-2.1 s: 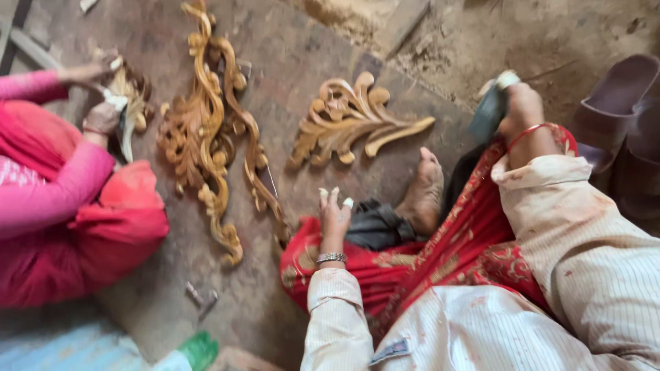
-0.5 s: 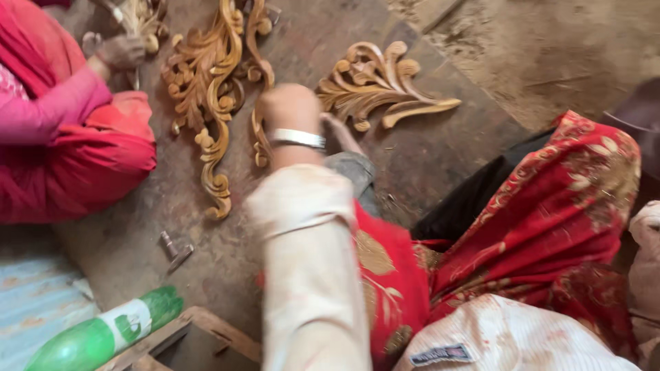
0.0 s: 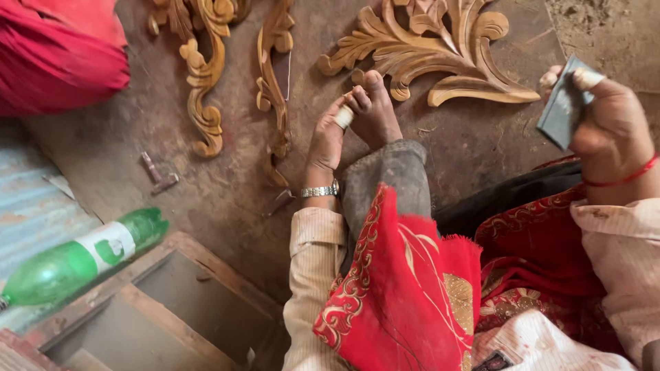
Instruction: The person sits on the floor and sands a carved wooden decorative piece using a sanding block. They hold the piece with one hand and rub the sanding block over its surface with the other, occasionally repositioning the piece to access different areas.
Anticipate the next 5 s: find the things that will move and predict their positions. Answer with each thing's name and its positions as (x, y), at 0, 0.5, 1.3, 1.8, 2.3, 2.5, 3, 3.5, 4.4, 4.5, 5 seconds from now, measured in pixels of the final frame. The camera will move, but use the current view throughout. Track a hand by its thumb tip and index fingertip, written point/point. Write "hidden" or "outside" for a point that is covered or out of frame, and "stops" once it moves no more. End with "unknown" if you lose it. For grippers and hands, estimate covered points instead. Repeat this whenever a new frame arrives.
dark grey sanding block: (564, 106) (537, 115) (538, 107) (534, 106) (530, 108) (530, 107) (530, 108) (529, 108) (552, 116) (553, 121) (558, 133)
left hand: (344, 109)/(354, 95) (358, 106)/(352, 94) (354, 107)/(352, 93) (355, 107)/(352, 93) (355, 103)/(352, 93) (350, 99)/(350, 93) (354, 101)/(354, 97) (352, 102)/(352, 96) (335, 95)/(362, 92) (337, 97)/(361, 95) (249, 138)/(268, 118)
right hand: (580, 79)/(566, 78) (550, 89)/(537, 84) (550, 81)/(538, 76) (545, 79)/(532, 75) (541, 83)/(529, 79) (541, 83)/(531, 77) (541, 82)/(530, 77) (540, 84)/(528, 78) (564, 91)/(556, 85) (567, 98)/(560, 90) (583, 107)/(576, 93)

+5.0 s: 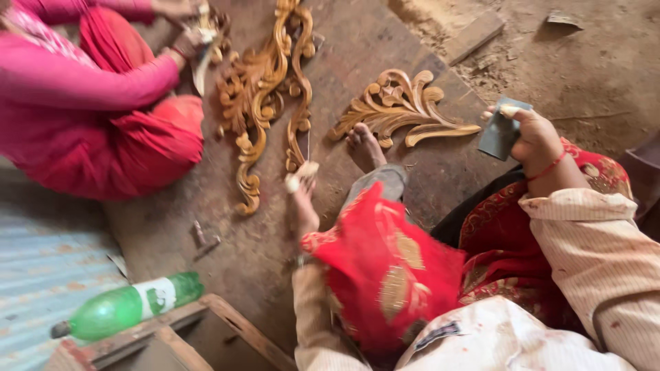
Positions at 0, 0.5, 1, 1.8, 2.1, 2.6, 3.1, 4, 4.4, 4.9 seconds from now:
dark grey sanding block: (501, 131) (503, 122) (490, 121) (471, 131) (462, 134) (419, 98) (419, 96) (428, 107) (406, 115) (408, 121)
fan-shaped carved wooden leaf piece: (397, 111) (397, 111) (397, 111) (397, 111) (397, 111) (412, 116) (413, 114) (420, 122) (423, 107) (436, 113)
left hand: (289, 184)/(300, 173) (250, 249)/(265, 227) (294, 239)/(319, 218) (397, 179)/(398, 172) (406, 144)/(391, 129) (420, 134)/(386, 107) (426, 130)/(388, 107) (429, 136)/(397, 109) (412, 112)/(413, 111) (414, 103)/(406, 105)
right hand: (505, 109)/(498, 105) (513, 100)/(504, 90) (505, 92)/(494, 89) (474, 107)/(469, 103) (452, 116)/(453, 114) (419, 104)/(425, 97) (421, 102)/(422, 95) (431, 108)/(434, 106) (423, 121)/(417, 108) (452, 103)/(465, 84)

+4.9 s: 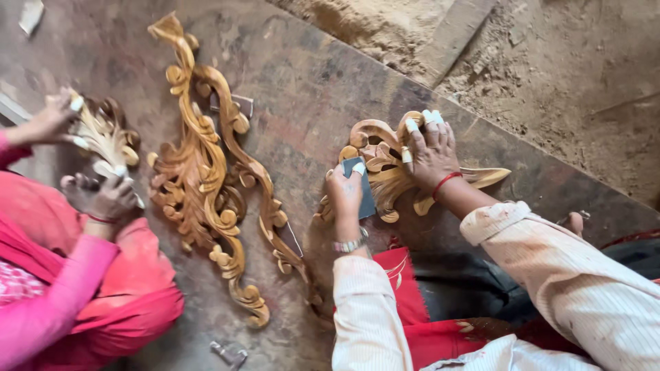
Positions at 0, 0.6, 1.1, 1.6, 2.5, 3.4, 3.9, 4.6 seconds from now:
dark grey sanding block: (359, 188) (359, 190) (347, 169) (349, 178) (354, 192) (358, 192) (350, 198) (355, 201)
fan-shaped carved wooden leaf piece: (388, 173) (390, 172) (383, 175) (384, 187) (361, 199) (375, 200) (373, 195) (374, 193)
left hand: (357, 164)/(349, 165) (357, 161)/(349, 166) (354, 160)/(349, 166) (375, 191)/(369, 191) (329, 220)/(322, 212) (350, 223)/(325, 203) (352, 223)/(331, 205) (357, 224)/(334, 205)
right hand: (404, 151)/(411, 122) (400, 156)/(407, 128) (396, 160)/(402, 132) (400, 165)/(407, 137) (366, 205)/(357, 195) (358, 201)/(360, 191) (348, 204)/(350, 191) (349, 203)/(351, 189)

